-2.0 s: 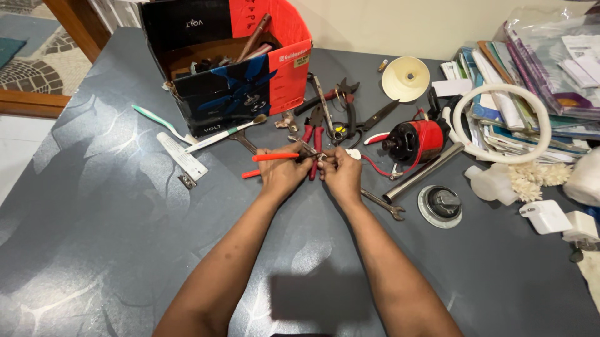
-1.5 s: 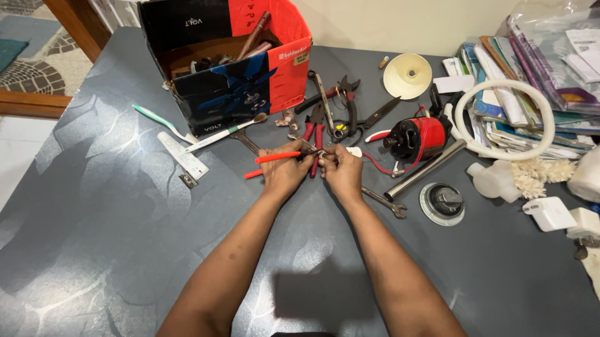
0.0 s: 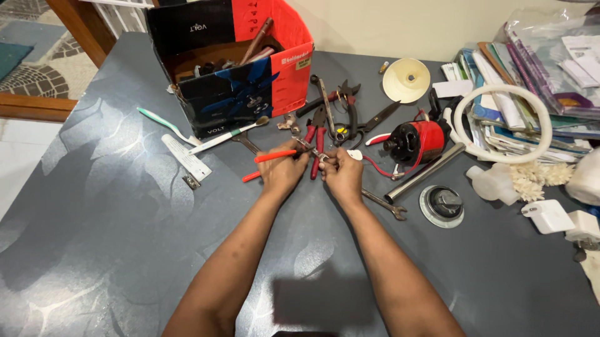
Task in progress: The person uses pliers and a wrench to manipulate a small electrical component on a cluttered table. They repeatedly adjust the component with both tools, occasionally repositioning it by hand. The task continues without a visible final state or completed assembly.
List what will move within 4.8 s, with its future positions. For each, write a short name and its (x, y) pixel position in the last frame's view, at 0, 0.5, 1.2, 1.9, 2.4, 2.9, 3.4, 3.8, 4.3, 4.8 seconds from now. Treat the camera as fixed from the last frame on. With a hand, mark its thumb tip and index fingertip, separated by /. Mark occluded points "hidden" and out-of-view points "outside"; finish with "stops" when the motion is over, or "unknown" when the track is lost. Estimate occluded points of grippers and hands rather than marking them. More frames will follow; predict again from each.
orange-handled pliers: (286, 154) (290, 156) (291, 161) (294, 167) (279, 156) (277, 149) (282, 153) (279, 149) (270, 143) (275, 145)
left hand: (308, 153)/(302, 150) (313, 157)/(308, 154) (314, 156)/(309, 154) (310, 159)/(304, 151) (301, 150)/(293, 145) (302, 153)/(294, 149) (308, 155)/(297, 150) (303, 151)/(291, 148) (294, 144)/(280, 143) (295, 146)/(283, 144)

